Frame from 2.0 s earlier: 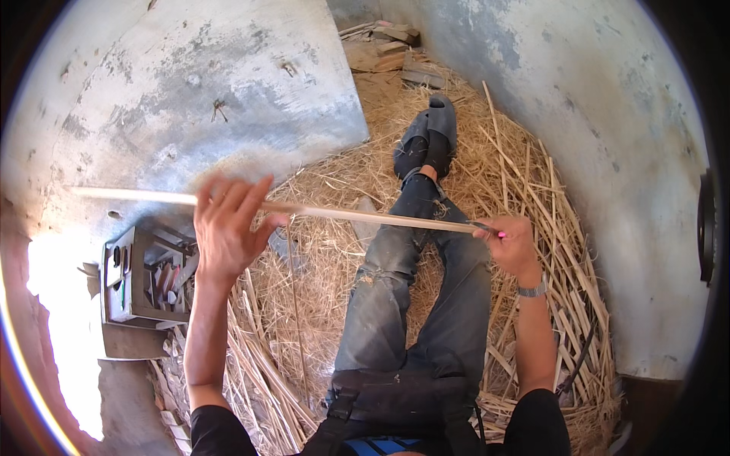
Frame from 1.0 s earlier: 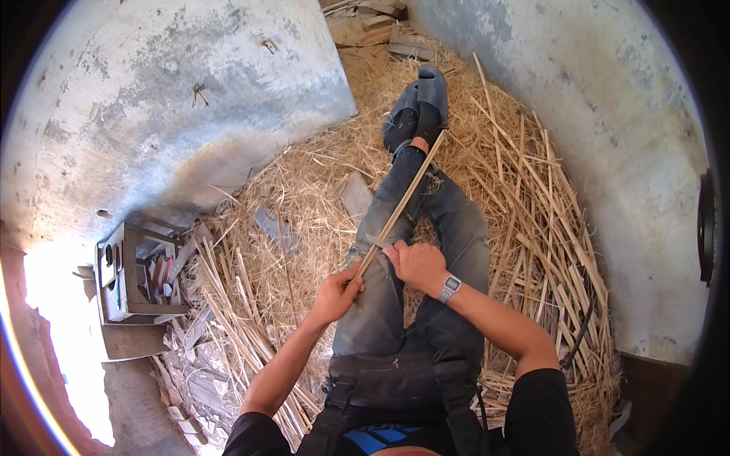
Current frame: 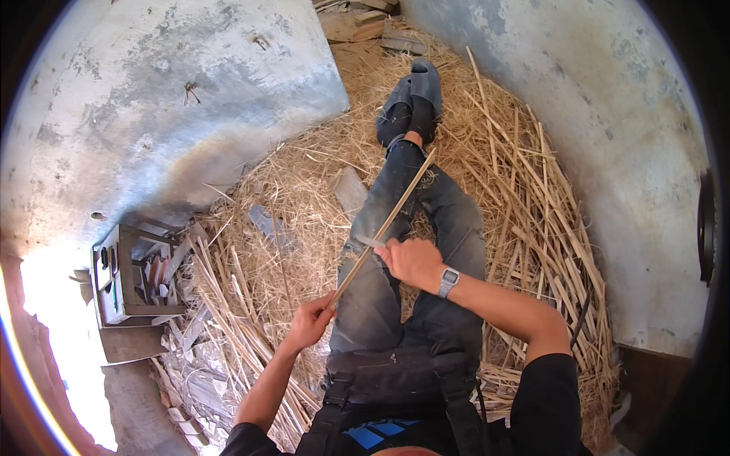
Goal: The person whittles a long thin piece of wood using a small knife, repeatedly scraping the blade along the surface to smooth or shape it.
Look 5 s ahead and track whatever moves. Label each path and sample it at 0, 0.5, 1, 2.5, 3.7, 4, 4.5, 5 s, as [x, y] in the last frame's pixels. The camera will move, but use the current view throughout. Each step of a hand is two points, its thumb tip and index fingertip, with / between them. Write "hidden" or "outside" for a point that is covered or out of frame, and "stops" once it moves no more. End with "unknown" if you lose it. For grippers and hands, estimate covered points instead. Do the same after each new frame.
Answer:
long thin wooden strip: [383, 228] [365, 248] [399, 183] [396, 214] [398, 190] [360, 185] [374, 234] [375, 237]
small knife with pink handle: [379, 245] [410, 205] [429, 167] [402, 195] [388, 230] [377, 275] [466, 167] [380, 214]
left hand: [332, 308]/[336, 292] [314, 328]/[317, 314] [348, 281]/[351, 264] [351, 286]/[359, 277] [366, 263]/[362, 240] [350, 236]/[344, 218] [357, 259]/[371, 251] [362, 261]/[374, 254]
right hand: [383, 244]/[404, 251] [410, 207]/[427, 217] [409, 177]/[415, 182] [413, 202]/[402, 185] [377, 238]/[390, 243] [372, 280]/[385, 281] [470, 171]/[466, 176] [385, 212]/[393, 222]

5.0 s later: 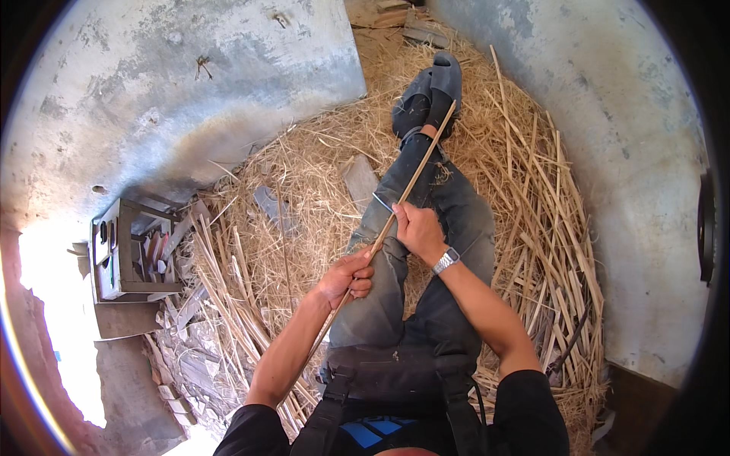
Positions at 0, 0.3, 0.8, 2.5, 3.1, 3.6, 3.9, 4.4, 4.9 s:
long thin wooden strip: [383, 231] [388, 228] [392, 219] [392, 221] [403, 170] [382, 168] [386, 183] [416, 182] [408, 205]
small knife with pink handle: [390, 209] [380, 234] [407, 227] [379, 234] [418, 203] [465, 227] [466, 171] [444, 156] [451, 154]
left hand: [369, 256]/[381, 249] [371, 253]/[383, 245] [374, 254]/[382, 241] [365, 256]/[382, 250] [371, 234]/[384, 219] [350, 226]/[366, 216] [347, 237]/[375, 231] [349, 270]/[369, 261] [343, 288]/[344, 272]
right hand: [396, 206]/[403, 217] [388, 235]/[395, 244] [393, 233]/[403, 241] [389, 241]/[381, 226] [397, 214]/[404, 211] [442, 217]/[452, 217] [445, 179]/[458, 161] [417, 166]/[426, 175] [451, 160]/[455, 172]

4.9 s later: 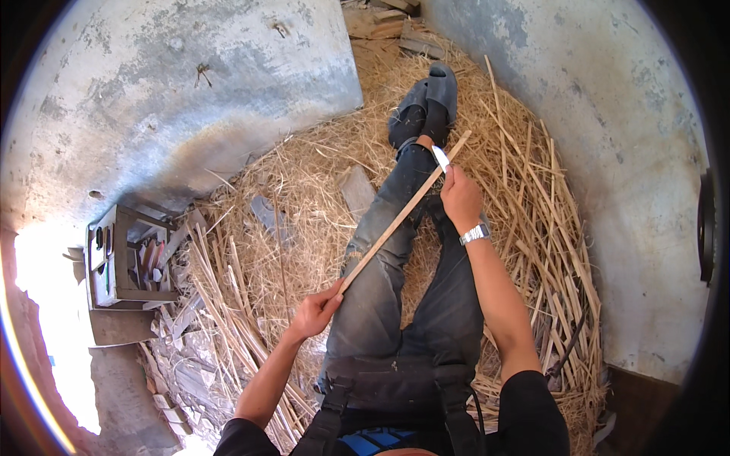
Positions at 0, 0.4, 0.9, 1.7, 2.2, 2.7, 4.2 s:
long thin wooden strip: [403, 215] [399, 216] [399, 196] [399, 151] [403, 140] [389, 134] [394, 207]
small knife with pink handle: [445, 164] [402, 209] [364, 255] [389, 210] [417, 155] [437, 153] [474, 136]
left hand: [339, 298]/[340, 282] [348, 292]/[347, 278] [366, 267]/[364, 253] [364, 253]/[361, 229] [371, 242]/[368, 217] [362, 224]/[362, 192] [325, 310]/[330, 287]
right hand: [445, 170]/[449, 181] [405, 217]/[412, 226] [377, 262]/[387, 268] [407, 199]/[406, 200] [426, 170]/[421, 169] [420, 166]/[425, 177] [456, 122]/[452, 147]

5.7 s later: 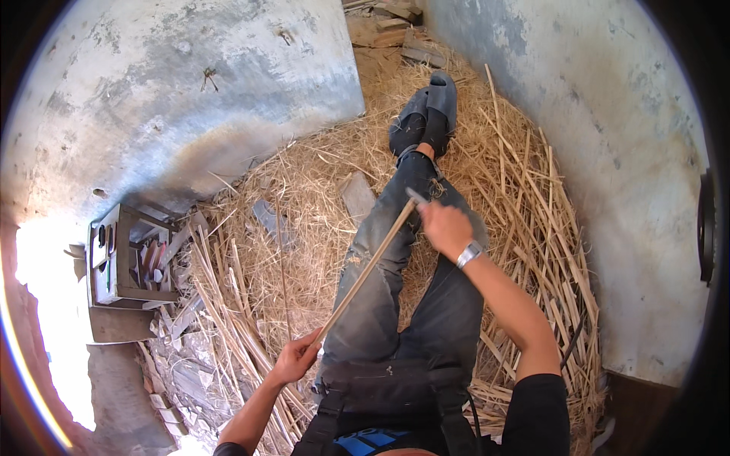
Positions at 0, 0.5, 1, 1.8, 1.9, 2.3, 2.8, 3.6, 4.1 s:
small knife with pink handle: [420, 201] [401, 230] [390, 247] [395, 240] [389, 250] [427, 204] [389, 247] [397, 226] [442, 174]
right hand: [414, 220]/[428, 229] [403, 237]/[416, 246] [395, 244]/[414, 250] [396, 248]/[415, 249] [400, 243]/[417, 243] [430, 213]/[440, 225] [399, 240]/[415, 247] [403, 225]/[421, 231] [436, 183]/[448, 200]

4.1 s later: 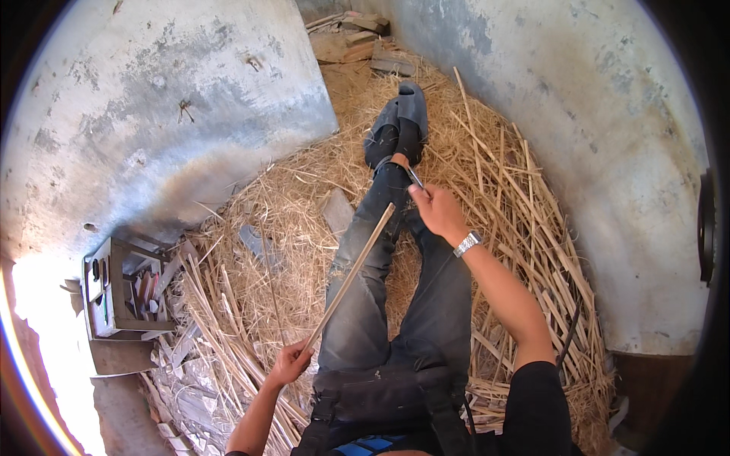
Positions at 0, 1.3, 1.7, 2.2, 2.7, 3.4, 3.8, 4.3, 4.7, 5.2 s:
long thin wooden strip: [349, 278] [344, 301] [344, 304] [341, 308] [347, 293] [349, 290] [351, 276] [314, 233] [318, 203] [349, 227]
small knife with pink handle: [417, 182] [372, 248] [370, 248] [412, 184] [391, 216] [377, 237] [361, 285] [320, 421] [330, 434] [379, 211]
left hand: [313, 351]/[317, 337] [338, 325]/[339, 307] [338, 329]/[338, 309] [337, 331]/[335, 310] [343, 316]/[340, 294] [345, 314]/[343, 291] [348, 299]/[342, 276] [318, 219]/[317, 242] [317, 200]/[322, 216] [341, 241]/[338, 232]
right hand: [412, 191]/[426, 206] [375, 247]/[388, 255] [373, 248]/[393, 258] [415, 193]/[421, 213] [396, 217]/[401, 229] [383, 239]/[382, 244] [370, 285]/[372, 291] [331, 434]/[303, 424] outside [358, 230]/[363, 223]

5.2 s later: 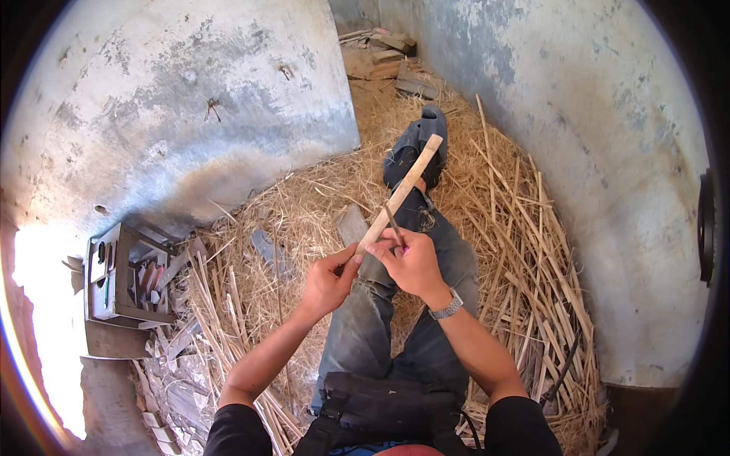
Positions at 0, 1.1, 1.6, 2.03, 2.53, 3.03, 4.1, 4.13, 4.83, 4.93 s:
long thin wooden strip: [365, 244] [363, 286] [365, 288] [366, 279] [364, 275] [368, 277] [372, 271] stops
small knife with pink handle: [397, 231] [407, 222] [404, 241] [413, 221] [377, 267] [392, 243] [500, 213] [488, 213] [419, 215] [407, 223]
left hand: [357, 257]/[354, 247] [358, 290]/[364, 286] [358, 294]/[365, 290] [354, 284]/[366, 285] [350, 283]/[363, 284] [361, 289]/[362, 281] [327, 328]/[337, 320] [326, 330]/[336, 322] [331, 326]/[339, 316] [332, 325]/[340, 316]
right hand: [375, 247]/[380, 242] [409, 225]/[416, 237] [404, 248]/[408, 258] [409, 233]/[413, 242] [381, 267]/[387, 274] [388, 250]/[402, 264] [489, 215]/[492, 221] [481, 217]/[483, 222] [412, 228]/[417, 239] [407, 234]/[413, 244]

